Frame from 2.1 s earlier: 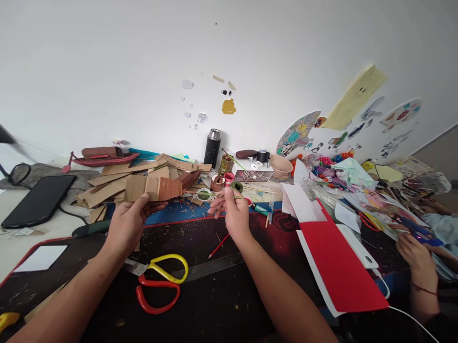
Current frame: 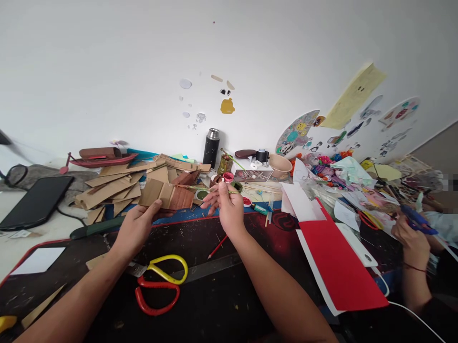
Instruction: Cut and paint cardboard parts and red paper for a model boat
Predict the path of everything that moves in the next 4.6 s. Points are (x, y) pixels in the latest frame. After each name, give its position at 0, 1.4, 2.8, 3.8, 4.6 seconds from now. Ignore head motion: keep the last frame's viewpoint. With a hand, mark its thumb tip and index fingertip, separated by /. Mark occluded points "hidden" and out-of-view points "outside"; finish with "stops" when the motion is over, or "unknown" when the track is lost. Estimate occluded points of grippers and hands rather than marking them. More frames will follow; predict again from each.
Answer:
partly painted cardboard piece: (166, 195) (163, 194) (153, 189) (163, 194) hidden
thin green paintbrush: (210, 191) (209, 191) (224, 197) (202, 195) (198, 202)
left hand: (169, 201)/(167, 208) (165, 200)/(164, 204) (157, 195)/(159, 199) (163, 199)/(156, 219) unknown
right hand: (221, 179)/(212, 191) (226, 183)/(217, 194) (233, 185)/(223, 195) (217, 184)/(207, 196) (216, 188)/(206, 201)

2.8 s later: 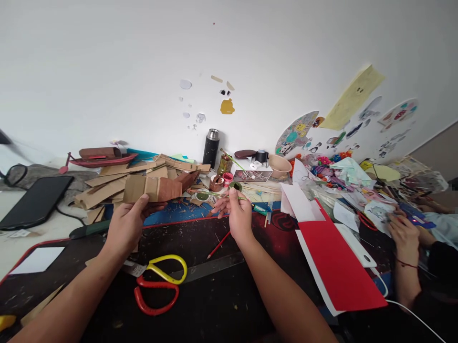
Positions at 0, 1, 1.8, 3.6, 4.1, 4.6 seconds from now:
partly painted cardboard piece: (152, 189) (163, 194) hidden (159, 191) stops
thin green paintbrush: (223, 197) (201, 195) (197, 202) (192, 203) (193, 196) (192, 206)
left hand: (157, 195)/(158, 199) (163, 199)/(155, 219) unknown
right hand: (232, 185)/(222, 195) (216, 184)/(207, 196) (215, 188)/(206, 201) (209, 190)/(199, 205) (211, 187)/(200, 198) (211, 193)/(201, 207)

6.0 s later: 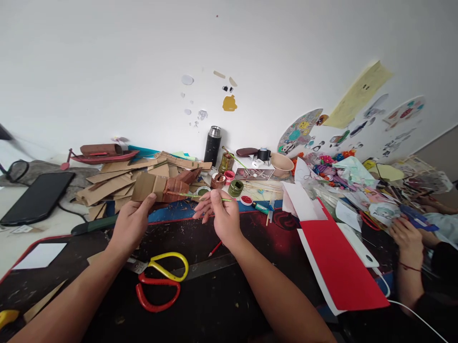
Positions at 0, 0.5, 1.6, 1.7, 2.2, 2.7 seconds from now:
thin green paintbrush: (195, 196) (194, 201) (206, 195) (203, 196) (203, 199) (210, 197)
left hand: (160, 195)/(156, 211) (159, 195)/(152, 213) (161, 194)/(159, 202) (160, 194)/(158, 199) (156, 192)/(155, 196) (154, 191)/(154, 195)
right hand: (214, 188)/(202, 199) (214, 190)/(202, 203) (225, 187)/(213, 197) (223, 188)/(212, 198) (222, 189)/(211, 201) (227, 187)/(216, 198)

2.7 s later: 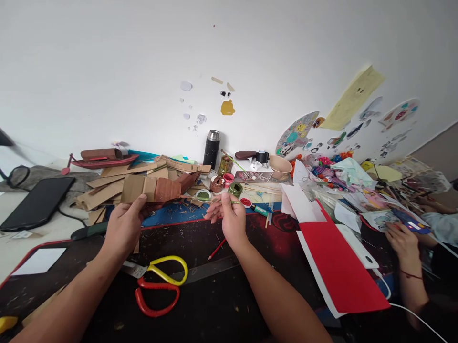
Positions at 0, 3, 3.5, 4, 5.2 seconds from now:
partly painted cardboard piece: (151, 190) (119, 164) stops
thin green paintbrush: (208, 200) (233, 182) (234, 180) (228, 178) (229, 185)
right hand: (225, 190)/(214, 200) (235, 163)/(231, 176) (234, 163)/(232, 176) (228, 164)/(228, 175) (232, 183)/(232, 187)

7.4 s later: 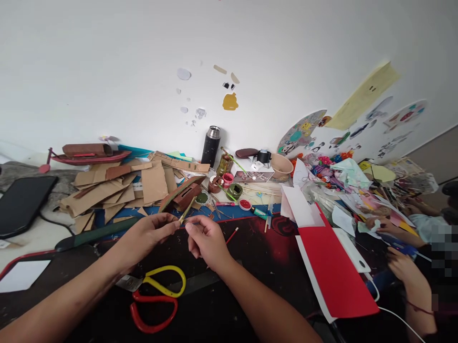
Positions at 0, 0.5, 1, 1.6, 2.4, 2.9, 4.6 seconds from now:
thin green paintbrush: (234, 159) (234, 159) (234, 159) (234, 159) (234, 159) (234, 159) (244, 155)
short green painted stick: (188, 210) (191, 209) (180, 212) (179, 215) (178, 214) (194, 216) (183, 209)
short green painted stick: (188, 208) (192, 207) (182, 211) (151, 171) hidden hidden hidden
left hand: (186, 222)/(178, 230) (194, 222)/(183, 233) (197, 230)/(183, 244) (151, 181)/(142, 187) (168, 201)/(166, 191) (187, 218)/(190, 218) (174, 208)/(172, 206)
right hand: (184, 222)/(185, 225) (187, 222)/(190, 225) (186, 221)/(186, 226) (183, 225)/(186, 229) (188, 220)/(189, 222) (198, 218)/(197, 216) (255, 158)/(249, 158)

